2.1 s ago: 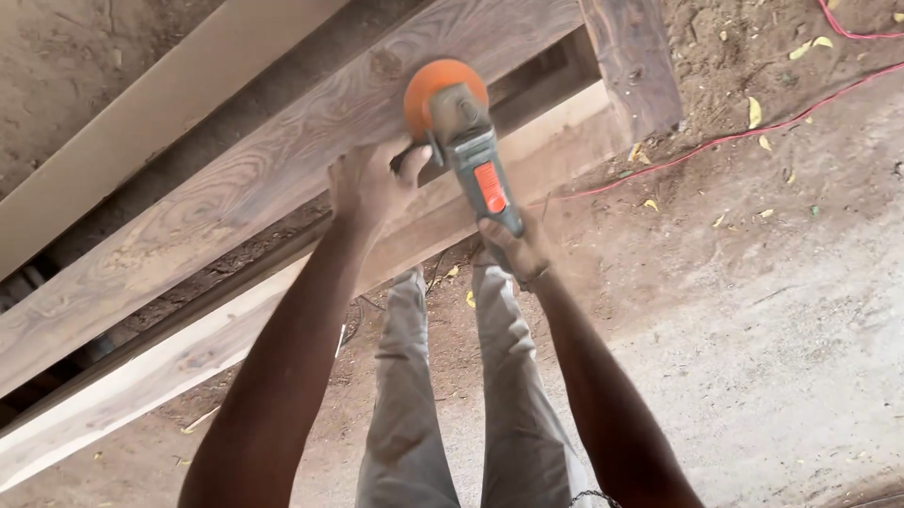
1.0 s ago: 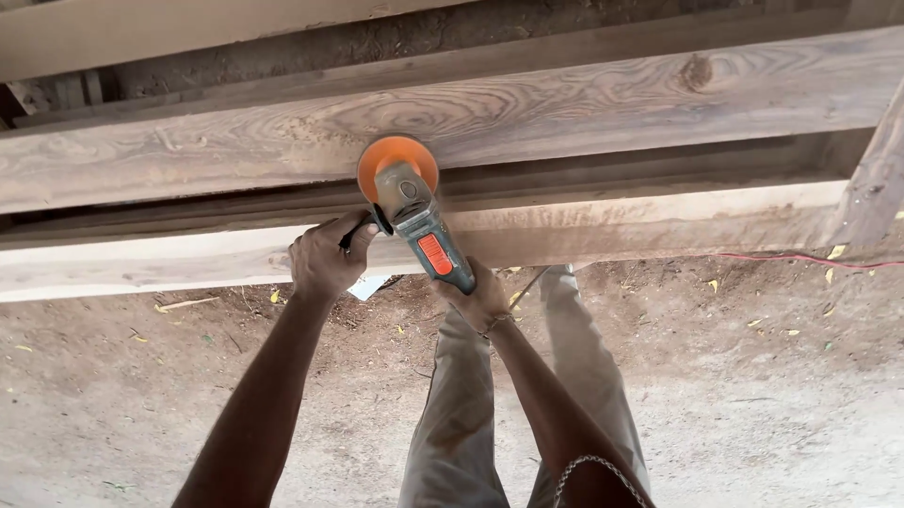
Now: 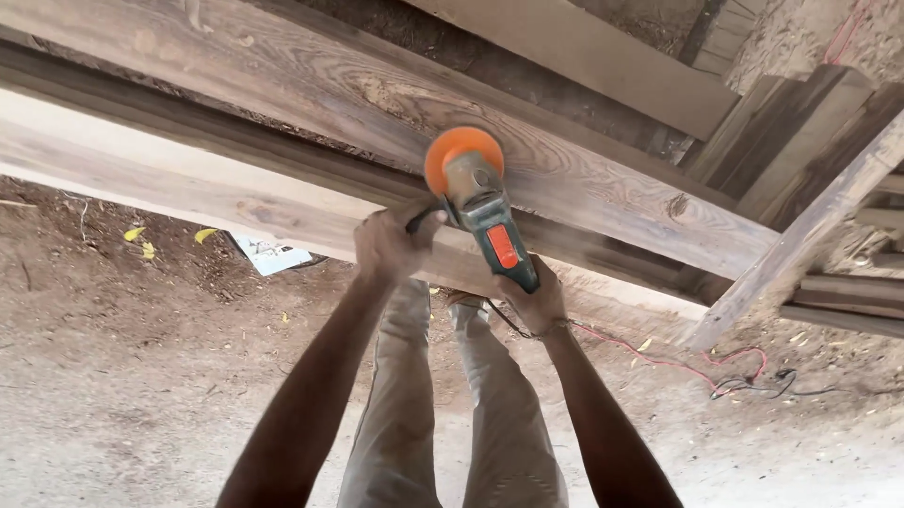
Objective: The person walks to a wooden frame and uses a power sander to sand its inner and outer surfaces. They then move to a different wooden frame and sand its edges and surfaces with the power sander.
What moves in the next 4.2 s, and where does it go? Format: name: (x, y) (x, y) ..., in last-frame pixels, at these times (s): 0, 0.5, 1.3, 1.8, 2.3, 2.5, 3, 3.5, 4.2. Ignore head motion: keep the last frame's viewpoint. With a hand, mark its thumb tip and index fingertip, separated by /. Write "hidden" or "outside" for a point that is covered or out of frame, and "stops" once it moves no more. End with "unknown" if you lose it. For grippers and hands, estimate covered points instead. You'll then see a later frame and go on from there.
power sander with orange disc: (484, 210) (414, 168) (368, 126) (503, 171) (610, 232) (568, 218) (395, 157) (532, 211) (626, 263)
left hand: (440, 210)/(437, 200) (367, 176)/(359, 174) (315, 134)/(318, 139) (461, 173)/(450, 171) (574, 223)/(567, 226) (533, 212)/(524, 212) (347, 166)/(344, 169) (493, 217)/(487, 212) (597, 258)/(588, 255)
right hand: (495, 280)/(510, 265) (445, 245)/(462, 218) (411, 203)/(435, 173) (528, 241)/(543, 220) (610, 294)/(616, 282) (578, 279)/(581, 264) (436, 231)/(452, 195) (556, 280)/(573, 251) (624, 325)/(623, 311)

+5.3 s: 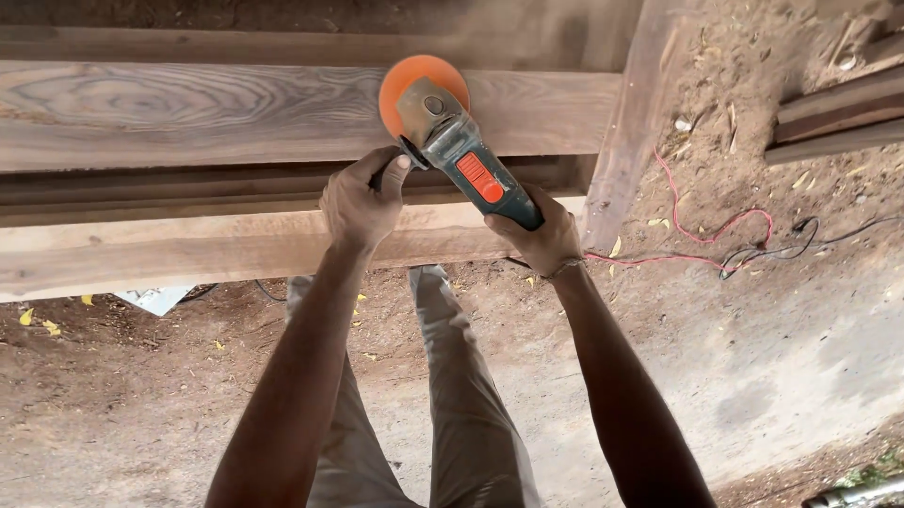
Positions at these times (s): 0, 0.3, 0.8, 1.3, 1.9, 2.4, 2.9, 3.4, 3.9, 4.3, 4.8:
power sander with orange disc: (453, 144) (506, 154) (583, 187) (361, 181) (562, 189) (349, 219) (51, 220) outside (372, 159) (600, 164) (689, 43)
left hand: (408, 158)/(403, 155) (467, 170)/(459, 164) (543, 182)/(533, 185) (319, 207)/(323, 199) (521, 191)/(517, 189) (292, 221)/(284, 213) outside outside (318, 169)/(315, 165) (573, 156)/(558, 157) (665, 27)/(638, 38)
right hand: (489, 220)/(510, 188) (539, 224)/(556, 197) (592, 249)/(597, 244) (424, 244)/(442, 198) (577, 253)/(586, 238) (364, 284)/(377, 273) (104, 297)/(157, 270) outside/(39, 267) (398, 241)/(425, 199) (590, 236)/(604, 218) (668, 131)/(672, 124)

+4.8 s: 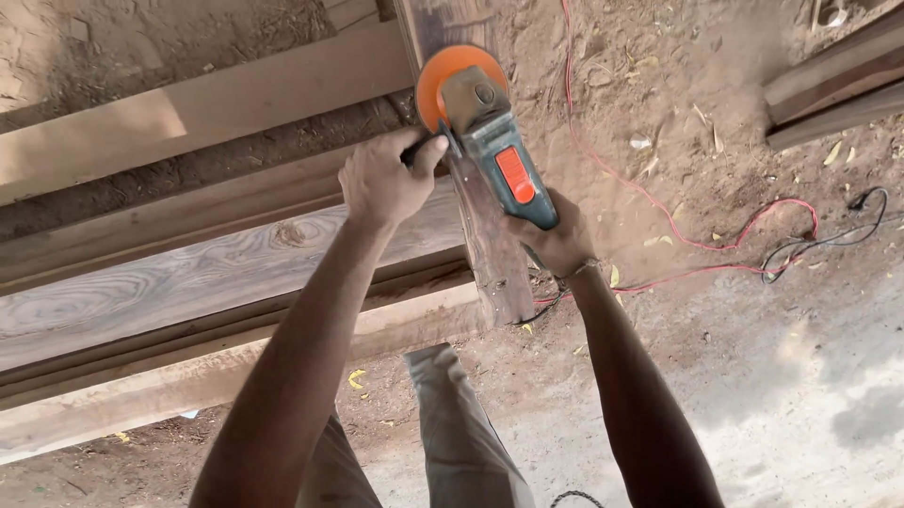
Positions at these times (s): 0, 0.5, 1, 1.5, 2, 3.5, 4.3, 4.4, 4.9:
power sander with orange disc: (492, 141) (461, 33) (491, 29) (511, 46) (514, 118) (490, 211) (496, 96) (503, 58) (519, 190)
left hand: (443, 145)/(429, 156) (404, 36)/(392, 58) (431, 29)/(419, 52) (454, 30)/(442, 51) (461, 112)/(448, 130) (443, 211)/(432, 220) (440, 88)/(431, 98) (440, 45)/(426, 58) (476, 183)/(462, 189)
right hand: (507, 224)/(524, 207) (484, 132)/(506, 121) (512, 126)/(530, 115) (525, 130)/(539, 124) (522, 202)/(535, 198) (509, 277)/(525, 266) (516, 174)/(521, 161) (516, 142)/(528, 128) (533, 263)/(543, 245)

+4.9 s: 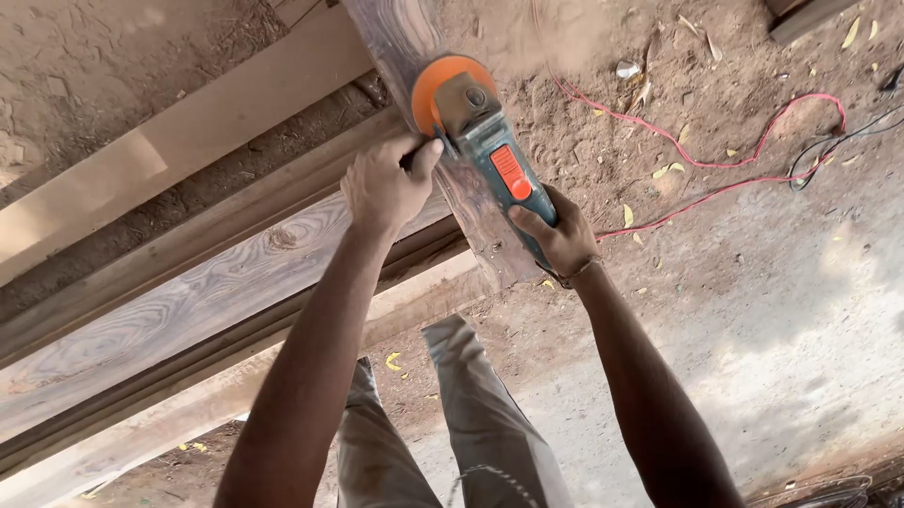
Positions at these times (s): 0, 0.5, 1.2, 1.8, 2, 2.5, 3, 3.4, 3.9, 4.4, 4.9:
power sander with orange disc: (486, 143) (520, 241) (483, 239) (503, 293) (489, 277) (468, 280) (486, 247) (514, 332) (581, 343) (606, 319) (685, 296)
left hand: (439, 144)/(430, 154) (481, 237)/(468, 248) (439, 232)/(427, 241) (467, 286)/(456, 277) (454, 272)/(443, 270) (432, 277)/(418, 279) (449, 241)/(432, 244) (488, 327)/(477, 319) (572, 352)/(558, 329) (473, 241)/(438, 241) (482, 246)/(459, 253)
right hand: (513, 212)/(525, 193) (530, 300)/(536, 287) (492, 297)/(499, 272) (506, 345)/(512, 330) (493, 334)/(497, 315) (474, 340)/(492, 311) (492, 309)/(507, 284) (507, 384)/(515, 368) (548, 377)/(566, 359) (584, 354)/(591, 339) (676, 330)/(661, 300)

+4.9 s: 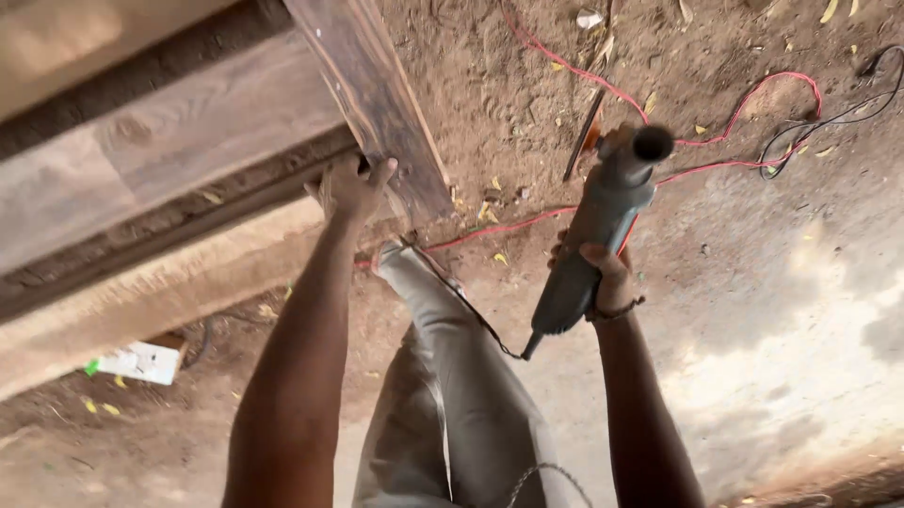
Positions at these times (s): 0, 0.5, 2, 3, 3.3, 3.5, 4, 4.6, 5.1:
power sander with orange disc: (605, 214) (560, 191) (465, 35) outside outside outside outside outside outside
left hand: (393, 155)/(370, 165) (397, 127)/(375, 143) outside outside outside outside outside outside outside
right hand: (589, 251)/(581, 222) (560, 202)/(543, 202) (464, 51)/(457, 53) outside outside outside outside outside outside

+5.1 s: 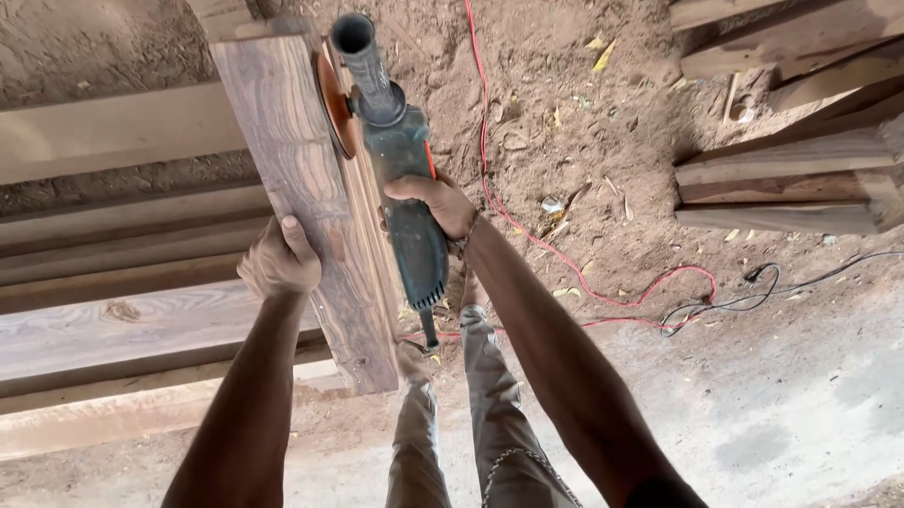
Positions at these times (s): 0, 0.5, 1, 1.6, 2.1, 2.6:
power sander with orange disc: (401, 172) (423, 293) (417, 208) (429, 290) (437, 345) (425, 276)
right hand: (391, 189)/(386, 184) (417, 303)/(413, 289) (405, 226)/(398, 220) (421, 310)/(415, 293) (429, 361)/(423, 344) (418, 297)/(412, 290)

